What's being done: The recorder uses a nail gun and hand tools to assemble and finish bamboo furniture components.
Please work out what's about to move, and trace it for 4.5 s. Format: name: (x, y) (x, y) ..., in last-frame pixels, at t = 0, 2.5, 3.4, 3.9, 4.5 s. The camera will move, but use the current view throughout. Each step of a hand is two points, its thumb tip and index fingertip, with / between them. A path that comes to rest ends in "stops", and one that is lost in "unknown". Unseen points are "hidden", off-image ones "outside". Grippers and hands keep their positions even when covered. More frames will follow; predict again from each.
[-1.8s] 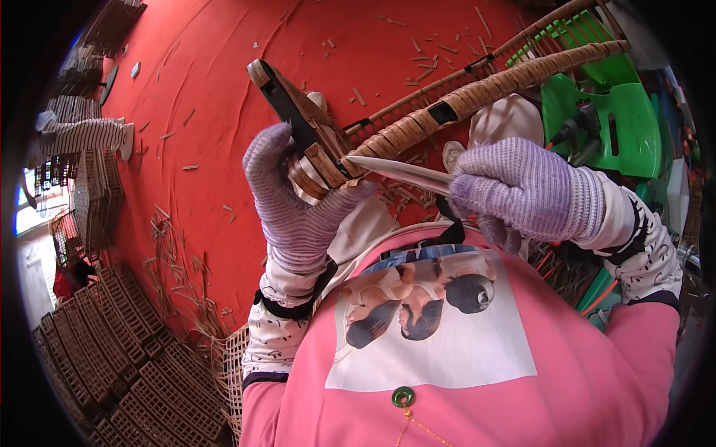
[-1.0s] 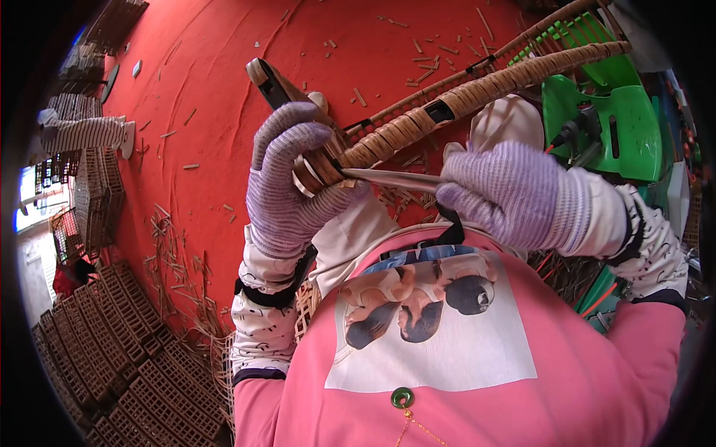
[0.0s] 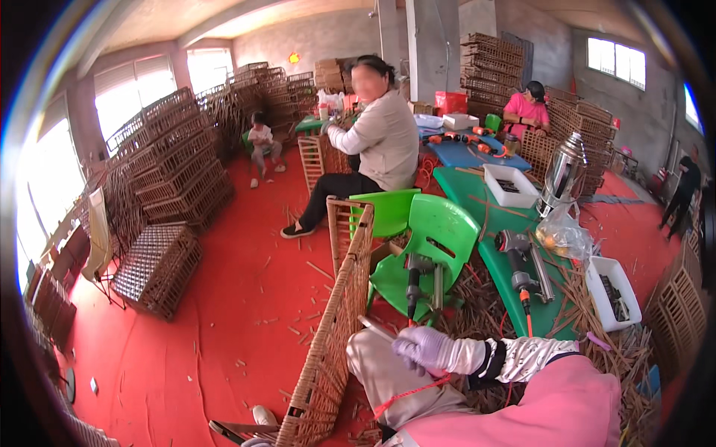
woven rattan furniture panel: (333, 330) (268, 382) (305, 374) (320, 336) (315, 349)
left hand: outside outside (278, 444)/(259, 429) (236, 439)/(224, 426) outside/(249, 440)
right hand: (393, 344)/(397, 353) (418, 392)/(381, 351) (349, 386)/(314, 340) (537, 284)/(542, 270) (501, 262)/(519, 241)

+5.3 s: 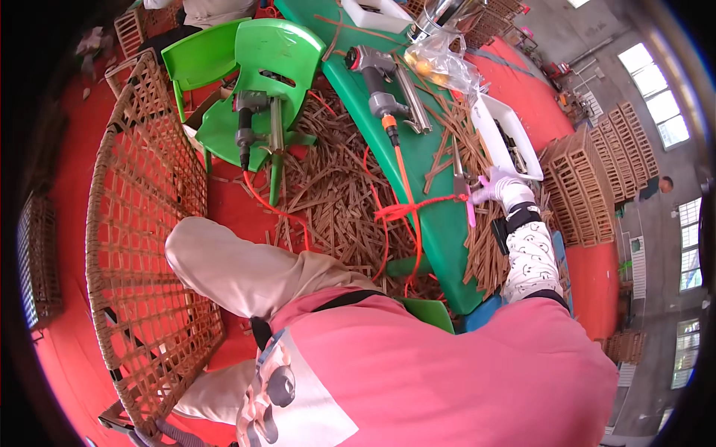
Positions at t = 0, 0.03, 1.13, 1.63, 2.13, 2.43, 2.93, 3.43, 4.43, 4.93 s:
woven rattan furniture panel: (151, 246) (150, 248) (135, 340) (130, 337) (123, 333) (123, 332) (125, 317) (130, 317) (135, 342) (120, 384)
pink-handled shears: (475, 201) (475, 201) (113, 337) (97, 371) (84, 373) (82, 369) hidden hidden hidden hidden
long rattan strip: hidden hidden hidden hidden hidden hidden (112, 417) (95, 404) (120, 446) hidden
left hand: (157, 418)/(134, 427) (157, 418)/(134, 427) (151, 418)/(120, 423) (123, 405)/(111, 407) (112, 399)/(95, 402) (110, 398)/(90, 402) (146, 404)/(131, 409) (124, 410)/(115, 405) (133, 401)/(124, 409) (145, 395)/(126, 404)
right hand: (472, 202)/(485, 182) (472, 205)/(484, 179) (129, 320)/(80, 334) (106, 358)/(76, 375) (88, 359)/(63, 377) (84, 354)/(63, 375) (245, 52)/(248, 19) (412, 93)/(426, 80) (106, 425)/(106, 413) unknown

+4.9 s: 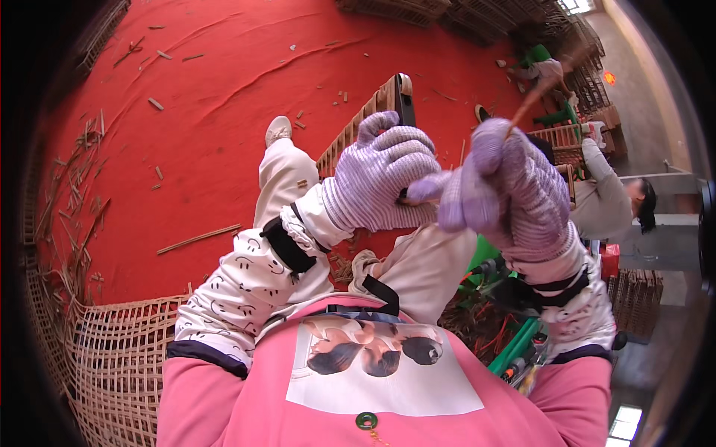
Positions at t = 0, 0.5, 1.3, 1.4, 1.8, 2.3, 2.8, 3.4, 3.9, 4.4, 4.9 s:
woven rattan furniture panel: (375, 117) (461, 189) (455, 199) (438, 183) (458, 149) (517, 189) (505, 205) (444, 229) (461, 198) (488, 201) (487, 202)
grey pneumatic nail gun: (495, 269) (495, 269) (495, 269) (495, 269) (495, 269) (495, 269) (495, 269) (495, 269) (495, 269) (493, 276) (580, 254)
long rattan strip: (526, 110) (413, 206) (424, 107) (422, 93) (409, 39) (441, 77) (404, 82) (375, 98) (350, 95) (388, 121) (400, 109)
left hand: (438, 213)/(437, 173) (444, 228)/(428, 198) (431, 154)/(418, 142) (416, 99)/(413, 95) (415, 95)/(411, 83) (428, 223)/(415, 203) (413, 160)/(410, 144) (389, 164)/(393, 151) (345, 151)/(359, 144) (406, 181)/(404, 169) (421, 173)/(424, 164)
right hand: (538, 138)/(478, 153) (511, 243)/(531, 292) (590, 80)/(549, 71) (534, 138)/(510, 121) (475, 145)/(475, 128) (436, 157)/(424, 141) (434, 166)/(408, 145) (456, 215)/(476, 172) (508, 284)/(509, 286) (490, 262)/(487, 262) (576, 291)/(575, 267)

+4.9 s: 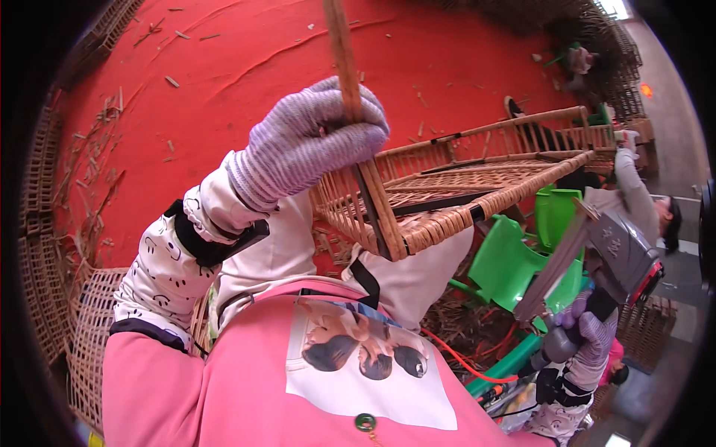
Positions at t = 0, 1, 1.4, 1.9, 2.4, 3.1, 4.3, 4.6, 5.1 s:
woven rattan furniture panel: (464, 184) (461, 185) (465, 181) (460, 168) (437, 166) (459, 165) (455, 183) stops
pink-handled shears: hidden hidden hidden hidden hidden (460, 421) (475, 188) (466, 181) (467, 174)
grey pneumatic nail gun: (593, 274) (539, 234) (533, 234) (565, 276) (503, 273) stops
long rattan strip: (345, 67) (372, 58) (371, 51) (312, 11) outside hidden (611, 79) (593, 60) (590, 59)
left hand: (373, 141)/(380, 131) (390, 148)/(391, 138) (388, 142)/(388, 135) (350, 97)/(365, 95) (290, 92)/(304, 94) (347, 87)/(360, 61) (509, 193)/(483, 166) (504, 179)/(475, 152) (506, 165)/(479, 139)
right hand: (583, 319)/(588, 287) (517, 319)/(529, 254) (518, 326)/(511, 277) (552, 295)/(549, 292) (488, 275)/(502, 279) (483, 414)/(481, 429) (470, 175)/(454, 125) (463, 177)/(454, 130) (467, 175)/(468, 141)

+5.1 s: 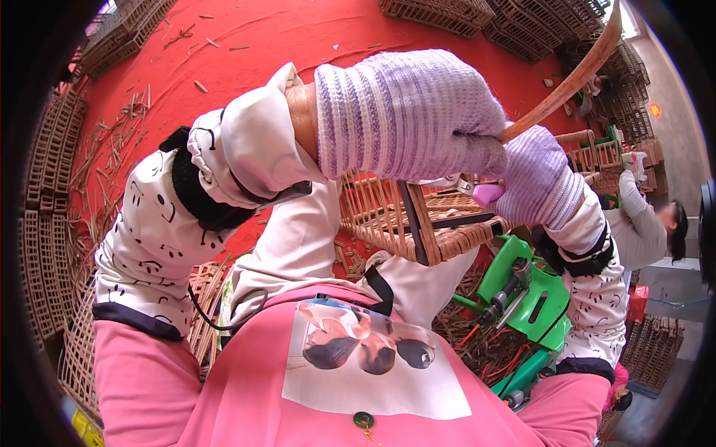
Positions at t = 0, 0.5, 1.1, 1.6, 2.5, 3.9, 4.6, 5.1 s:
woven rattan furniture panel: (447, 212) (447, 212) (447, 212) (464, 184) (453, 176) (445, 180) (461, 172) (464, 174)
flat metal weaving blade: hidden hidden hidden hidden hidden (389, 226) (441, 227) (450, 219)
pink-handled shears: (475, 190) (540, 329) (471, 419) (447, 442) hidden hidden hidden hidden
long rattan strip: (568, 87) (571, 232) hidden hidden hidden hidden hidden hidden
left hand: (504, 173)/(484, 155) (468, 320)/(452, 303) (371, 138)/(382, 132) (345, 173)/(354, 180) (344, 180)/(364, 179) (361, 191)/(360, 163) (396, 183)/(393, 182) (409, 186)/(400, 189)
right hand: (476, 190)/(476, 160) (530, 397)/(543, 328) outside (503, 442)/(505, 437) (451, 438)/(453, 431) (389, 246)/(383, 248) (420, 228)/(417, 211) (439, 204)/(425, 223)

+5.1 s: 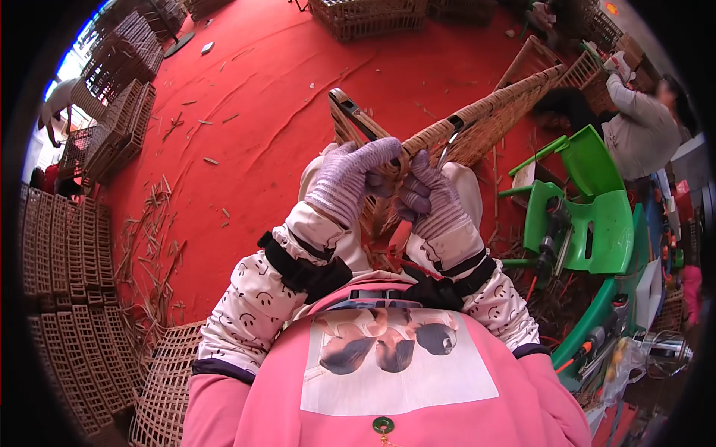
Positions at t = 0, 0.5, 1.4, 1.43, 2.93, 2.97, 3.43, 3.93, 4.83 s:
woven rattan furniture panel: (453, 134) (452, 134) (450, 132) (449, 134) (417, 146) (416, 148) (429, 133) (411, 112) (424, 131)
flat metal weaving blade: (440, 162) (428, 172) (446, 164) (445, 165) (401, 171) (403, 168) (392, 149) (411, 120) (456, 136)
left hand: (385, 144)/(386, 154) (379, 149)/(391, 158) (376, 167)/(395, 139) (376, 165)/(395, 138) (322, 179)/(326, 132) (323, 180)/(328, 135) (335, 150)/(321, 124) (342, 95)/(335, 60) (358, 91)/(347, 71)
right hand: (418, 150)/(416, 171) (413, 158)/(404, 174) (428, 157)/(432, 184) (426, 158)/(430, 184) (396, 175)/(391, 184) (398, 176)/(394, 186) (390, 152)/(382, 177) (404, 126)/(407, 142) (448, 141)/(448, 159)

